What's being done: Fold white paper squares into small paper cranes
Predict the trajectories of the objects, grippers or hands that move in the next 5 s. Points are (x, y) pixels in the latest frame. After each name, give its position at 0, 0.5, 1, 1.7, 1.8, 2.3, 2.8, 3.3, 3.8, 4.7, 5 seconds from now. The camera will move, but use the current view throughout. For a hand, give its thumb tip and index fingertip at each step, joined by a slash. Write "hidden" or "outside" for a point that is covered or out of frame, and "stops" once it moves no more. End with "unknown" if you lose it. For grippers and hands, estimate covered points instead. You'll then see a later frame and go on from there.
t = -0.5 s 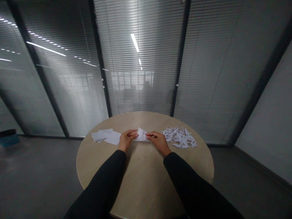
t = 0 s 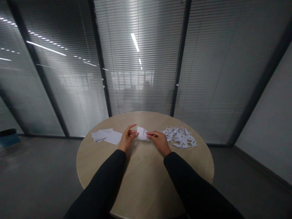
partly folded white paper crane: (142, 134) (143, 134) (143, 134) (142, 134) (142, 134) (142, 138) (149, 135) (145, 133) stops
left hand: (139, 134)/(136, 126) (140, 135)/(140, 131) (139, 134)/(139, 131) (140, 133)/(139, 131) (139, 133)/(139, 132) (140, 133)/(139, 134) (143, 137)/(147, 132) (142, 134)/(141, 134) (140, 133)/(141, 134) (142, 134)/(145, 131) (142, 134)/(145, 130)
right hand: (147, 135)/(146, 133) (148, 135)/(147, 133) (148, 134)/(147, 132) (146, 135)/(145, 131) (146, 135)/(145, 131) (146, 135)/(145, 135) (151, 133)/(149, 135) (152, 130)/(147, 132) (149, 132)/(147, 128) (146, 135)/(145, 132) (146, 135)/(145, 133)

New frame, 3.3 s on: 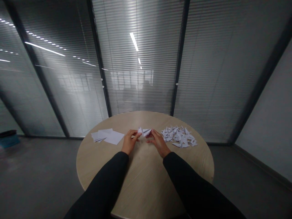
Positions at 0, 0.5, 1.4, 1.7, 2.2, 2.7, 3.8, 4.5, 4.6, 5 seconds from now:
left hand: (141, 133)/(141, 134) (140, 133)/(140, 134) (141, 133)/(144, 131) (142, 134)/(145, 130) (142, 135)/(143, 128) (140, 133)/(140, 132) (142, 135)/(142, 135) (144, 138)/(143, 134) stops
right hand: (151, 130)/(147, 132) (148, 132)/(147, 128) (146, 135)/(145, 132) (146, 135)/(145, 132) (147, 134)/(146, 131) (149, 133)/(147, 129) (148, 133)/(147, 129) stops

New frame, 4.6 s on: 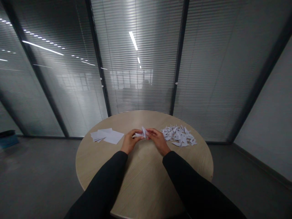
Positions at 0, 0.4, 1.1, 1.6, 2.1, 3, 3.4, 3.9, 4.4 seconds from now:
left hand: (144, 137)/(142, 133) (144, 139)/(144, 135) (141, 134)/(136, 128) (141, 133)/(140, 131) (141, 133)/(142, 131) stops
right hand: (146, 133)/(146, 131) (146, 134)/(145, 132) (147, 133)/(146, 131) (145, 134)/(145, 133) (145, 135)/(144, 136) (145, 135)/(145, 137) (145, 135)/(145, 134) (146, 133)/(146, 132) (147, 133)/(147, 130)

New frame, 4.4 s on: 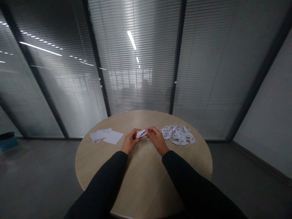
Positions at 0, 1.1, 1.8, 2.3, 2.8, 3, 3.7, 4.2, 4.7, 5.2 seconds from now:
left hand: (144, 139)/(142, 132) (143, 137)/(141, 131) (143, 137)/(141, 131) (143, 138)/(141, 132) (143, 137)/(142, 131) (143, 137)/(144, 133) (146, 139)/(147, 139) (146, 140)/(148, 139) (146, 139)/(147, 141) (142, 135)/(143, 137)

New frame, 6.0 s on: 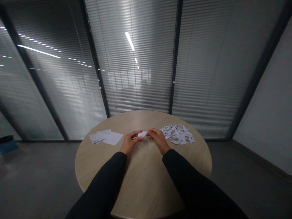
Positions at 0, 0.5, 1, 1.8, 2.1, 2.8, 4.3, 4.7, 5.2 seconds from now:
partly folded white paper crane: (142, 134) (139, 135) (140, 135) (140, 136) (140, 137) (139, 139) (145, 139) (144, 138) (143, 136)
left hand: (143, 138)/(143, 132) (138, 132)/(139, 131) (141, 135)/(141, 134) (141, 135)/(136, 125) (142, 135)/(141, 132) (139, 133)/(140, 133) (148, 144)/(147, 147) (148, 143)/(146, 146) (146, 141)/(144, 146)
right hand: (147, 131)/(146, 131) (144, 135)/(143, 133) (143, 136)/(144, 134) (142, 139)/(143, 136) (141, 143)/(142, 142) (140, 145)/(139, 147) (144, 134)/(144, 136) (142, 138)/(143, 139) (144, 135)/(144, 137)

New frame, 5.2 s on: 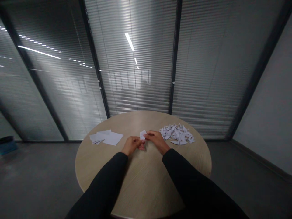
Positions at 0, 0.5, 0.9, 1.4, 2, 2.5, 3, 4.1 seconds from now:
left hand: (146, 141)/(144, 146) (142, 136)/(144, 139) (142, 136)/(142, 141) (138, 133)/(139, 138) (139, 133)/(140, 137) (138, 132)/(140, 138) (143, 136)/(144, 137) (145, 139)/(145, 141)
right hand: (144, 135)/(144, 137) (143, 137)/(144, 139) (142, 137)/(144, 140) (139, 144)/(139, 134) (139, 146)/(139, 137) (139, 144)/(139, 138) (144, 134)/(142, 136) (146, 133)/(145, 135)

